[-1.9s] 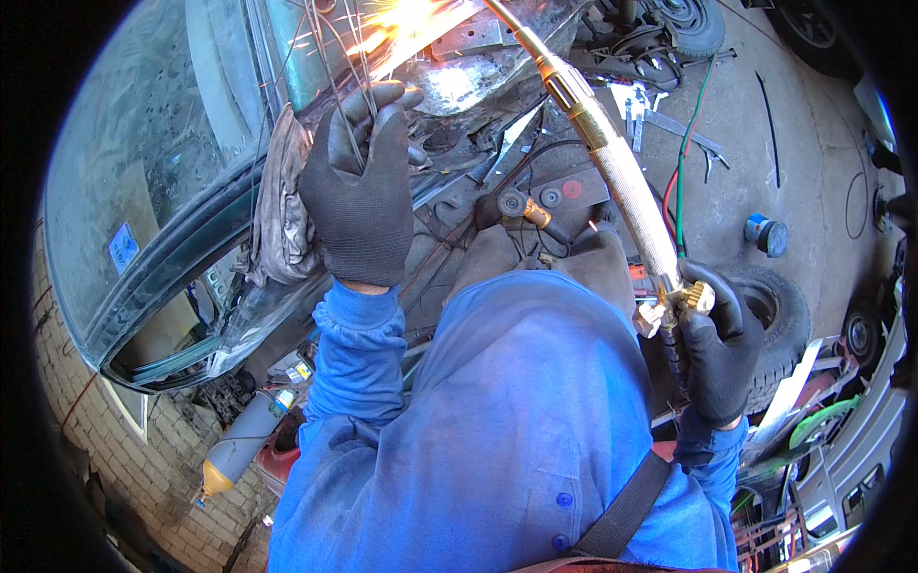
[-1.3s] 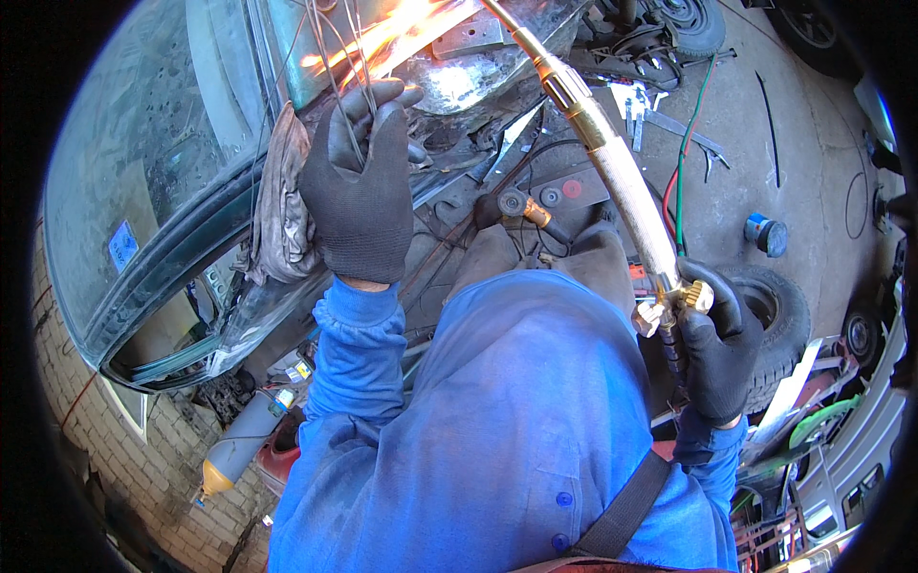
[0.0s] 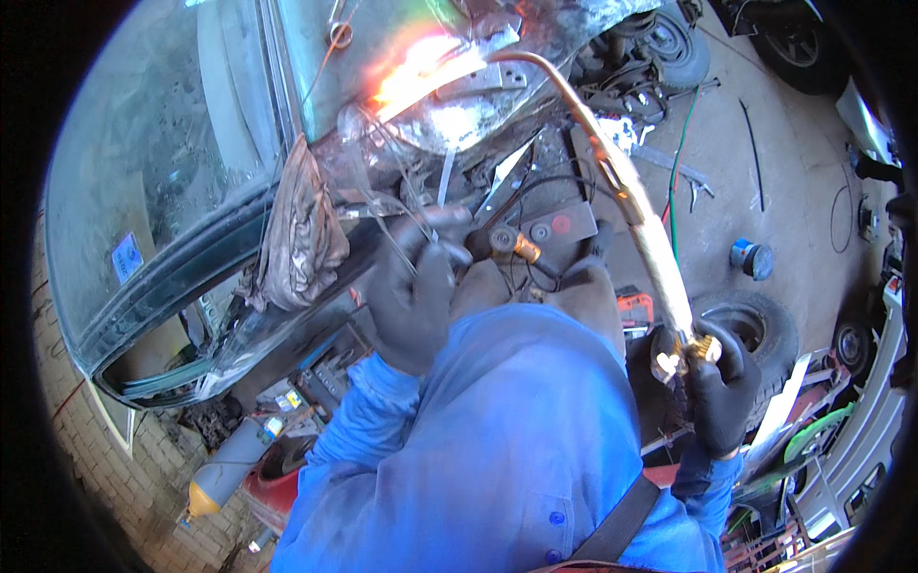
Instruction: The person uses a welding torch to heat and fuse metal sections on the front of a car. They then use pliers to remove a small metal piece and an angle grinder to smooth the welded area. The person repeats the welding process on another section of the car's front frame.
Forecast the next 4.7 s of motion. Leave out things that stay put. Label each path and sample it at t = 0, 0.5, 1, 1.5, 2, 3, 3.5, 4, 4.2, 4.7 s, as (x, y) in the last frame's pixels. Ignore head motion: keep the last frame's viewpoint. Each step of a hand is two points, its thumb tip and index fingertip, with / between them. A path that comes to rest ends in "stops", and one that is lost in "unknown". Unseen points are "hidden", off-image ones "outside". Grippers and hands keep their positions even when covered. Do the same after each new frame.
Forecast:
brass gas welding torch: (631, 193) (784, 188) (840, 229) (883, 221) hidden hidden hidden hidden hidden hidden
bent metal filler wire: (384, 179) (469, 215) (567, 157) (632, 123) (660, 95) outside (684, 21) (654, 83) (595, 128) (570, 112)
left hand: (434, 245)/(442, 213) (494, 258)/(498, 242) (578, 216)/(564, 194) (623, 164)/(613, 159) (648, 113)/(640, 110) (695, 21)/(666, 15) (719, 62)/(697, 63) (694, 142)/(669, 130) (649, 182)/(615, 164) (602, 125)/(579, 114)
right hand: (696, 363)/(700, 322) (787, 349)/(787, 328) (834, 360)/(837, 332) (875, 353)/(864, 327) unknown

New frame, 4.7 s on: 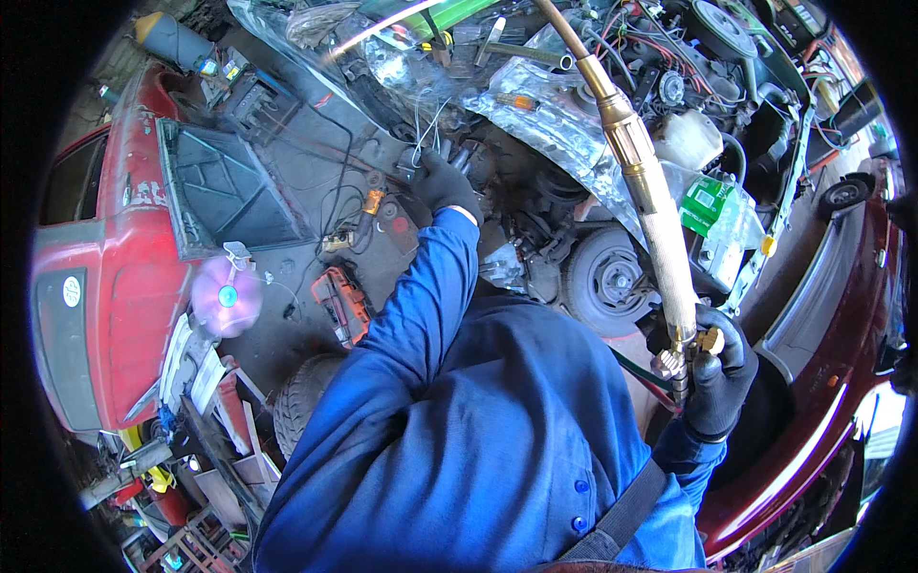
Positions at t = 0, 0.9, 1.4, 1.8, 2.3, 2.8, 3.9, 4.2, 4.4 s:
brass gas welding torch: (640, 172) (639, 177) (638, 176) (634, 172) (590, 135) (539, 116) (537, 69) (522, 56) (515, 48)
bent metal filler wire: (426, 132) (455, 157) (467, 160) (509, 157) (531, 191) (430, 158) (397, 90) stops
left hand: (420, 149)/(436, 147) (431, 183)/(447, 175) (441, 188)/(461, 181) (500, 174)/(496, 171) (507, 210)/(492, 213) (393, 189)/(405, 189) (377, 133)/(387, 124) (377, 123)/(386, 113) (376, 121)/(385, 112)
right hand: (708, 363)/(694, 315) (714, 353)/(693, 309) (713, 352)/(695, 309) (712, 345)/(693, 303) (693, 297)/(676, 264) (601, 191)/(622, 192) (610, 141)/(607, 100) (595, 119)/(591, 80) (578, 100)/(590, 75)

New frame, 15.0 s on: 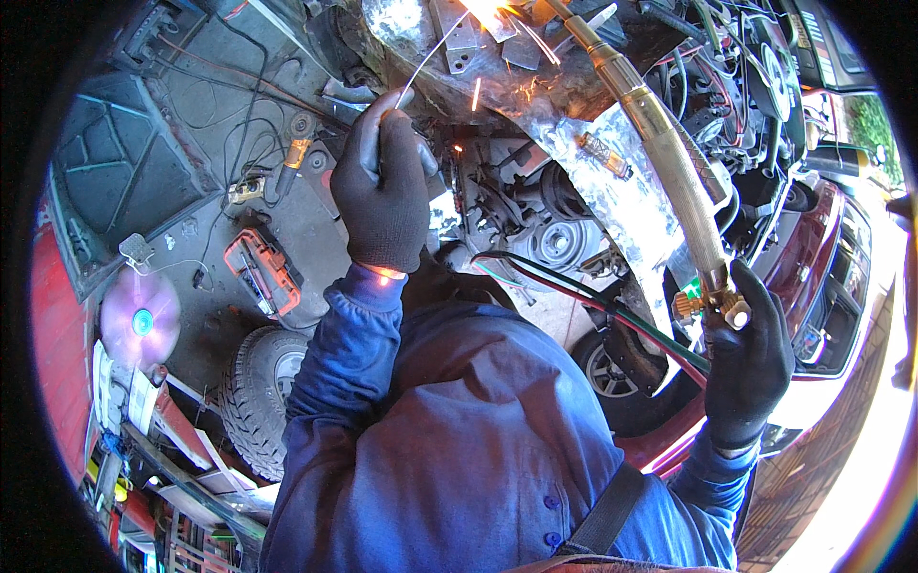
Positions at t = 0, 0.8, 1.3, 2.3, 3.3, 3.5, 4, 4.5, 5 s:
brass gas welding torch: (650, 120) (647, 121) (647, 122) (644, 122) (702, 304) (714, 297) (746, 300) (699, 240) (671, 226)
bent metal filler wire: (429, 57) (430, 56) (430, 57) (424, 57) (549, 212) (606, 257) (708, 200) hidden hidden
left hand: (396, 118)/(407, 95) (399, 121)/(407, 99) (397, 117)/(404, 95) (389, 124)/(395, 100) (497, 291)/(497, 248) (554, 318)/(573, 284) (664, 255)/(688, 207) (695, 191)/(689, 133) (484, 304)/(479, 271)
right hand: (709, 312)/(738, 266) (707, 316)/(734, 264) (707, 308)/(734, 266) (705, 307)/(731, 262) (648, 439)/(654, 381) (641, 413)/(648, 382) (696, 352)/(715, 329) (676, 286)/(690, 270) (656, 277)/(684, 257)

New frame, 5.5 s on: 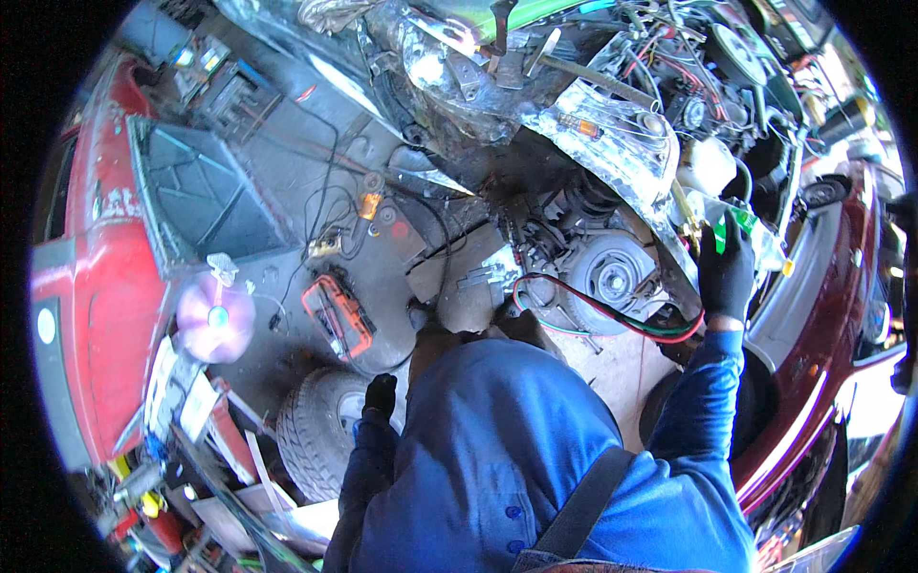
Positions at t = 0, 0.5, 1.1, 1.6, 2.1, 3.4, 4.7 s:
teal-handled metal snips: (594, 9) (594, 9) (603, 11) (610, 14) (634, 15) (381, 95) (422, 83)
left hand: (393, 379)/(392, 377) (326, 354)/(327, 353) (339, 328)/(338, 323) (336, 290)/(339, 287) (324, 283)/(327, 279) (389, 83)/(399, 97) outside
right hand: (708, 230)/(725, 211) (674, 104)/(690, 74) (595, 37)/(595, 27) (614, 34)/(613, 25) (681, 28)/(673, 19) (321, 162)/(384, 144) (361, 113)/(416, 121)

